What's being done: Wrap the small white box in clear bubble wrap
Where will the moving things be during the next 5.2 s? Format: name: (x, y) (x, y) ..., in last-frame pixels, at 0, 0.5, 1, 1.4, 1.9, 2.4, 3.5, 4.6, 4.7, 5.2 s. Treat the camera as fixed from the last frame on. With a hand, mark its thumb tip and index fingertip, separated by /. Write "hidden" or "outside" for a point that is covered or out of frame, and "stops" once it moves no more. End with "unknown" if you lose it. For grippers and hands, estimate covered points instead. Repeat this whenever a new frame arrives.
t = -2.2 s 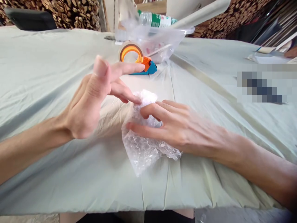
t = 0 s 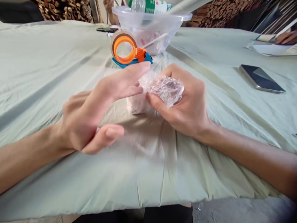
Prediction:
small box in clear bubble wrap: (151, 94) (150, 92) (147, 90) (142, 90) (140, 96) (140, 100) (140, 106) (137, 106) stops
left hand: (118, 111)/(145, 72) (129, 103)/(148, 66) (129, 98)/(146, 76) (120, 90)/(141, 65) (130, 109)/(143, 57) (116, 92)/(126, 37) (100, 66)/(102, 39) (119, 77)/(123, 80) (119, 88)/(129, 84) (116, 93)/(145, 70)
right hand: (148, 92)/(158, 96) (147, 96)/(151, 95) (155, 76)/(162, 79) (156, 85)/(172, 92) (145, 103)/(140, 92) (142, 106)/(133, 91) (144, 115)/(133, 97) (148, 109)/(130, 108) (145, 110)/(129, 107) (145, 109)/(131, 100)

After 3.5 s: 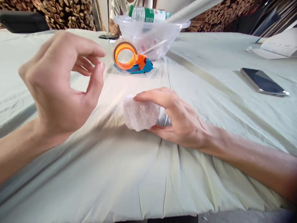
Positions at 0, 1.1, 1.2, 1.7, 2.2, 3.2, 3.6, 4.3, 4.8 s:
small box in clear bubble wrap: (141, 113) (138, 113) (138, 115) (138, 113) (138, 114) (138, 114) (134, 112) (134, 118) (137, 116)
left hand: (102, 75)/(104, 50) (120, 85)/(124, 88) (120, 95)/(130, 92) (117, 102)/(145, 79) (117, 100)/(145, 76) (125, 104)/(169, 64) (96, 83)/(123, 32) (116, 86)/(145, 60) (128, 95)/(169, 63)
right hand: (145, 121)/(134, 105) (149, 116)/(131, 115) (146, 117)/(130, 114) (146, 115)/(132, 107) (150, 111)/(133, 106) (145, 114)/(134, 107) (150, 110)/(131, 105) (149, 113)/(132, 114) (149, 112)/(132, 110)

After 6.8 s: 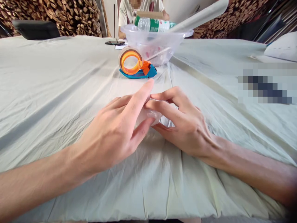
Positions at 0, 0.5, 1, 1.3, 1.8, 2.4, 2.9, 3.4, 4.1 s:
small box in clear bubble wrap: (148, 114) (154, 108) (153, 104) (157, 106) (154, 106) (153, 109) (150, 107) stops
left hand: (149, 116)/(162, 86) (147, 117)/(152, 107) (150, 112)/(154, 107) (148, 113)/(160, 107) (147, 111)/(153, 106) (153, 108)/(149, 107) (149, 109)/(154, 91) (151, 113)/(152, 97) (143, 111)/(155, 95)
right hand: (155, 115)/(145, 107) (149, 116)/(155, 93) (147, 115)/(146, 90) (145, 116)/(145, 100) (147, 115)/(145, 101) (154, 94)/(150, 105) (155, 93)/(147, 104) (147, 110)/(144, 99) (141, 113)/(143, 101)

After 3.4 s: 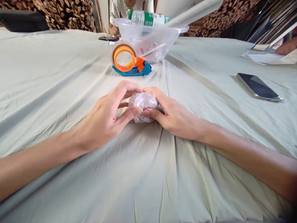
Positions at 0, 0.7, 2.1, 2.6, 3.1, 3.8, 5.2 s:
small box in clear bubble wrap: (143, 106) (144, 105) (140, 106) (142, 104) (138, 108) (139, 113) (134, 103)
left hand: (144, 112)/(144, 96) (136, 110)/(149, 94) (124, 84)/(131, 72) (141, 117)/(140, 87) (127, 114)/(158, 92) (125, 118)/(150, 102) (134, 98)/(132, 93)
right hand: (140, 109)/(137, 98) (133, 113)/(136, 100) (189, 64)/(158, 61) (157, 92)/(141, 81) (141, 108)/(139, 98) (149, 102)/(152, 107) (153, 99)/(154, 84)

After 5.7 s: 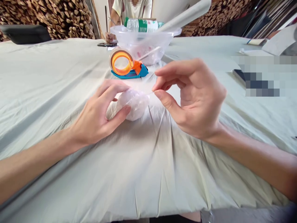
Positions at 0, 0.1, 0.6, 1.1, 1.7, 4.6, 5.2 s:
small box in clear bubble wrap: (133, 104) (134, 111) (135, 111) (130, 104) (131, 102) stops
strip of clear tape: (150, 92) (150, 99) (150, 106) (150, 117) (138, 118) hidden hidden
left hand: (130, 111)/(134, 96) (130, 116)/(138, 96) (132, 117)/(141, 104) (124, 98)/(128, 92) (137, 122)/(130, 111) unknown
right hand: (152, 93)/(156, 81) (153, 95)/(156, 83) (153, 114)/(150, 96) (150, 120)/(143, 113) (144, 112)/(144, 89) unknown

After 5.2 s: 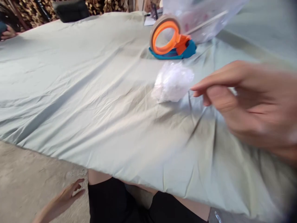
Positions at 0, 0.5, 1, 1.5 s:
small box in clear bubble wrap: (173, 82) (173, 82) (174, 92) (179, 91)
left hand: (90, 185)/(88, 179) (172, 90)/(157, 64) (173, 97)/(177, 75) (171, 89)/(181, 85)
right hand: (205, 86)/(189, 92) (191, 89)/(190, 60) (187, 101)/(192, 64) (187, 89)/(184, 88)

